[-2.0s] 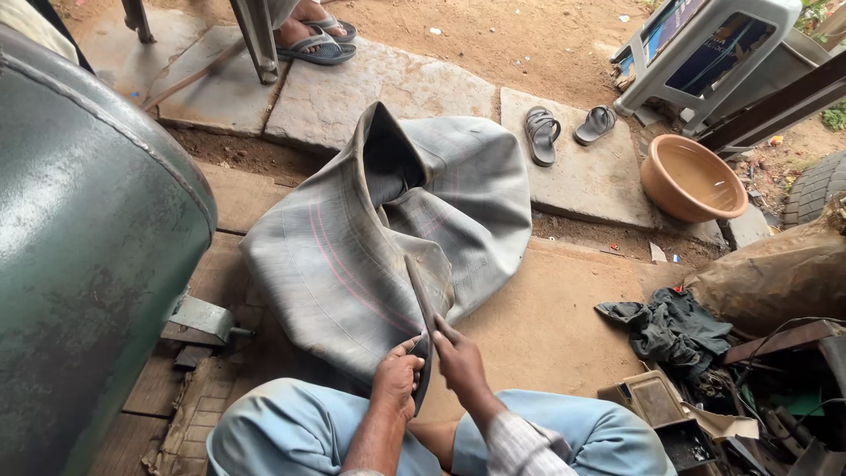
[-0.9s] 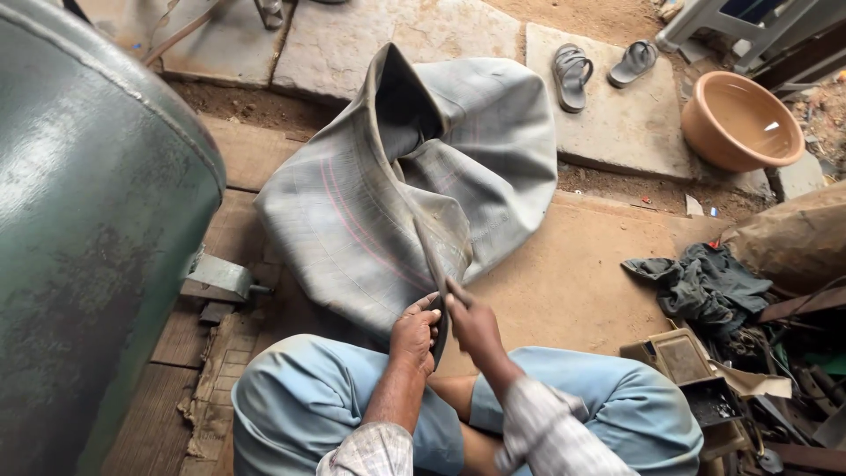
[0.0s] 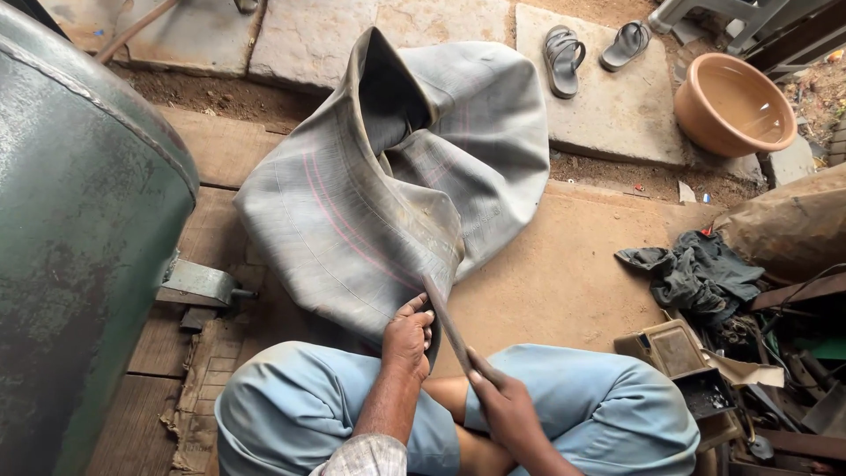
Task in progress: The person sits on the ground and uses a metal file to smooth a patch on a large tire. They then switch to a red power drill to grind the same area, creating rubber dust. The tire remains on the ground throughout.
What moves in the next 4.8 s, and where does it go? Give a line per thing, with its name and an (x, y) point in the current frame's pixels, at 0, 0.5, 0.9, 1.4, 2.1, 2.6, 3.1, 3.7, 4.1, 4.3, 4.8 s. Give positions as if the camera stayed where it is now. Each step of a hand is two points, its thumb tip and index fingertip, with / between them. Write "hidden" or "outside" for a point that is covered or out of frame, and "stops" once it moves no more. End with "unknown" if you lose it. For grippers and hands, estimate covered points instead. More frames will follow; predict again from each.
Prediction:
left hand: (431, 314)/(431, 295) (426, 308)/(424, 295) (398, 301)/(397, 293) (378, 276)/(366, 263) (376, 272)/(364, 261) (381, 274)/(364, 262) (375, 275)/(358, 261) (368, 280)/(349, 267) (374, 278)/(360, 263) (375, 276)/(360, 263) (394, 280)/(383, 264)
right hand: (472, 366)/(470, 346) (474, 325)/(470, 307) (479, 328)/(471, 339) (468, 320)/(466, 331) (487, 313)/(476, 332) (479, 312)/(471, 330) (473, 316)/(467, 335) (471, 315)/(463, 335) (478, 315)/(469, 335) (478, 313)/(470, 333) (472, 311)/(462, 330)

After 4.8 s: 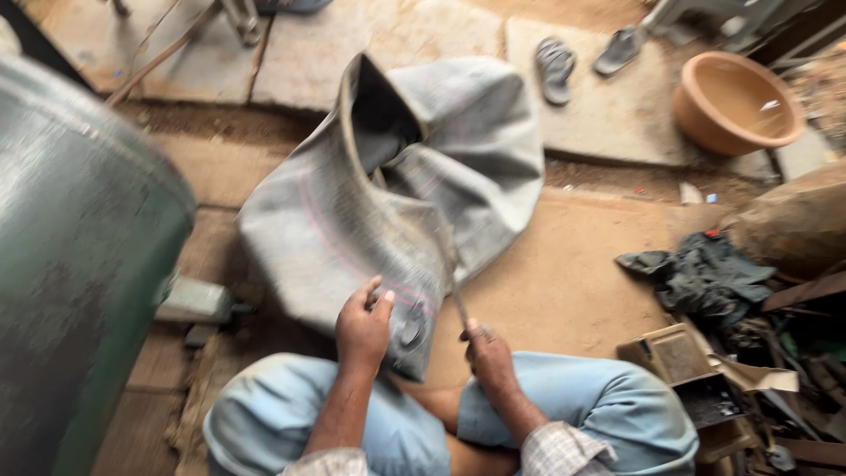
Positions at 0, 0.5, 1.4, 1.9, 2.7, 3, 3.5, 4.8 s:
large gray tire inner tube: (391, 201) (391, 201) (397, 201) (405, 204) (410, 195) (394, 196) (393, 192) (387, 198)
left hand: (389, 296)/(378, 279) (409, 308)/(402, 297) (417, 308)/(418, 319) (408, 299)/(424, 303) (347, 304)/(392, 305) (368, 296)/(402, 298) (356, 297)/(415, 297) (350, 300)/(417, 300)
right hand: (471, 323)/(463, 342) (467, 319)/(460, 341) (468, 313)/(455, 331) (479, 318)/(466, 337) (451, 345)/(442, 350) (447, 343)/(440, 329) (438, 319)/(436, 296) (440, 291)/(438, 273)

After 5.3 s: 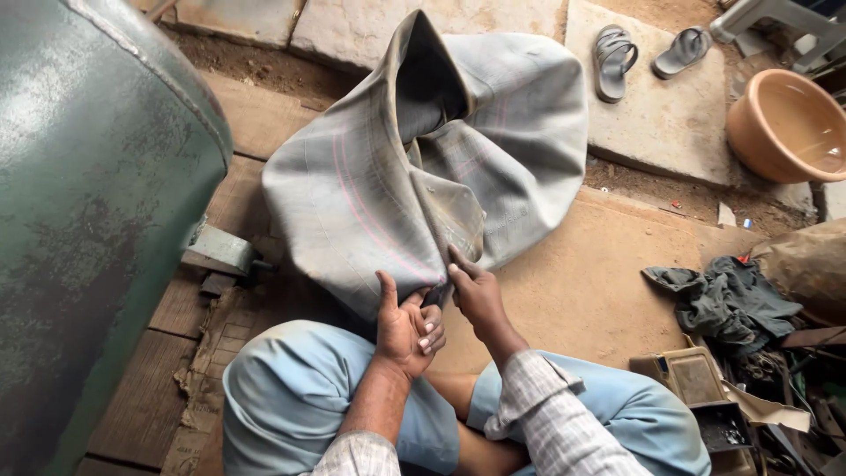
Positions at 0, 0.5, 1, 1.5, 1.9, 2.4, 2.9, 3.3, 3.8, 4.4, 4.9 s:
large gray tire inner tube: (424, 167) (428, 168) (429, 166) (420, 163) (418, 165) (426, 172) (438, 177) (440, 180) (441, 178) (441, 177) (425, 173)
left hand: (374, 274)/(442, 283) (382, 274)/(441, 286) (383, 276)/(443, 284) (381, 276)/(442, 285) (379, 278)/(443, 285) (427, 283)/(440, 293) (416, 270)/(415, 285) (409, 272)/(405, 287) (397, 271)/(409, 274) (396, 270)/(424, 264) (389, 291)/(405, 280)
right hand: (452, 272)/(450, 254) (450, 283)/(446, 265) (455, 301)/(454, 283) (463, 333)/(463, 309) (484, 363)/(479, 345) (474, 315)/(470, 294) (492, 324)/(487, 302) (489, 322)/(486, 300) (482, 332)/(479, 309) (482, 334)/(478, 309) (481, 357)/(475, 330)

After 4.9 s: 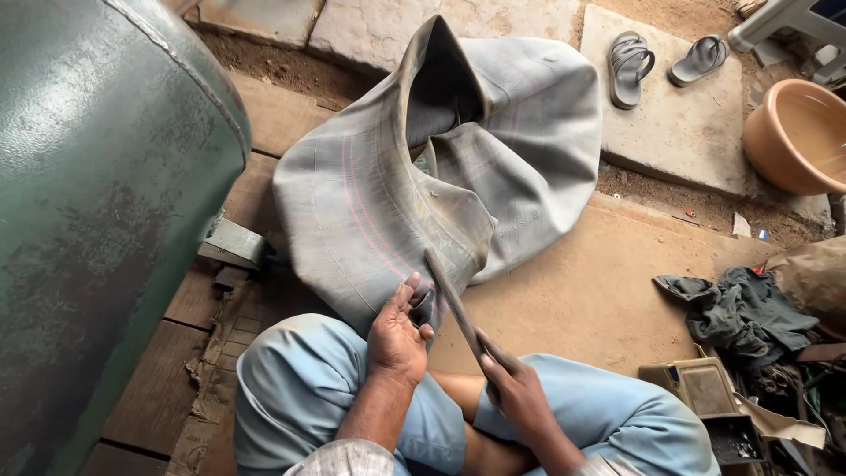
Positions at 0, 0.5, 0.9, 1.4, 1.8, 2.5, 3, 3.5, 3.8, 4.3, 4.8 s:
left hand: (397, 289)/(412, 280) (388, 281)/(423, 275) (390, 278)/(427, 273) (387, 277)/(429, 273) stops
right hand: (486, 360)/(480, 333) (461, 286)/(461, 266) (455, 304)/(456, 283) (465, 333)/(464, 310) (485, 377)/(481, 357) (475, 368)/(475, 343) (480, 365)/(480, 344) (488, 387)/(486, 363) (448, 287)/(449, 266) (451, 320)/(453, 296) (469, 361)/(470, 338)

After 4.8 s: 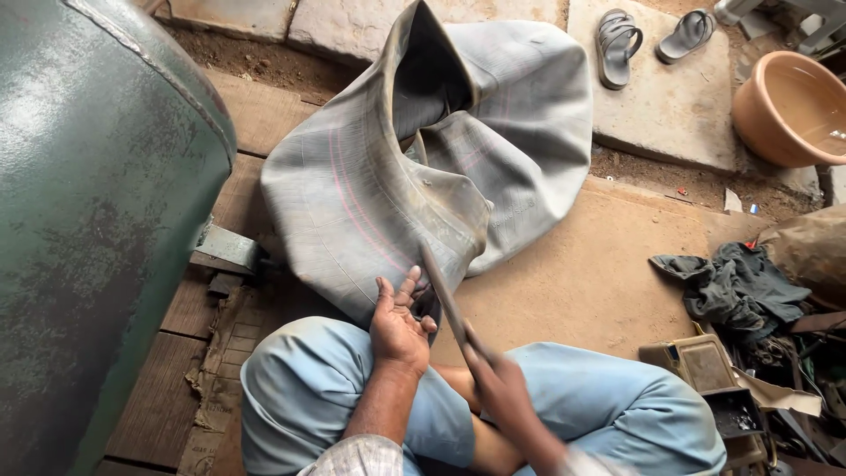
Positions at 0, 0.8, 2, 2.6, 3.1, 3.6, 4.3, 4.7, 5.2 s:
right hand: (469, 353)/(469, 330) (449, 279)/(449, 257) (462, 291)/(462, 268) (460, 310)/(460, 284) (448, 277)/(450, 254) (451, 315)/(449, 297) (450, 271)/(449, 249) (458, 321)/(457, 298) (477, 360)/(474, 335)

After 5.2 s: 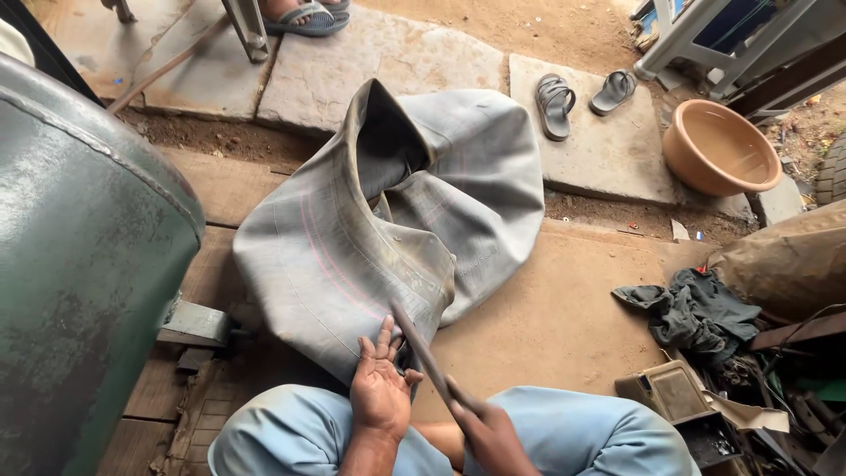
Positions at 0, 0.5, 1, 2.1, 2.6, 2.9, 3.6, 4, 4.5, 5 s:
right hand: (456, 407)/(452, 381) (454, 392)/(451, 374) (458, 370)/(453, 351) (449, 343)/(443, 327) (428, 321)/(422, 301) (470, 402)/(462, 383) (433, 340)/(430, 320) (483, 407)/(474, 387) (482, 391)/(471, 372) (453, 343)/(447, 325)

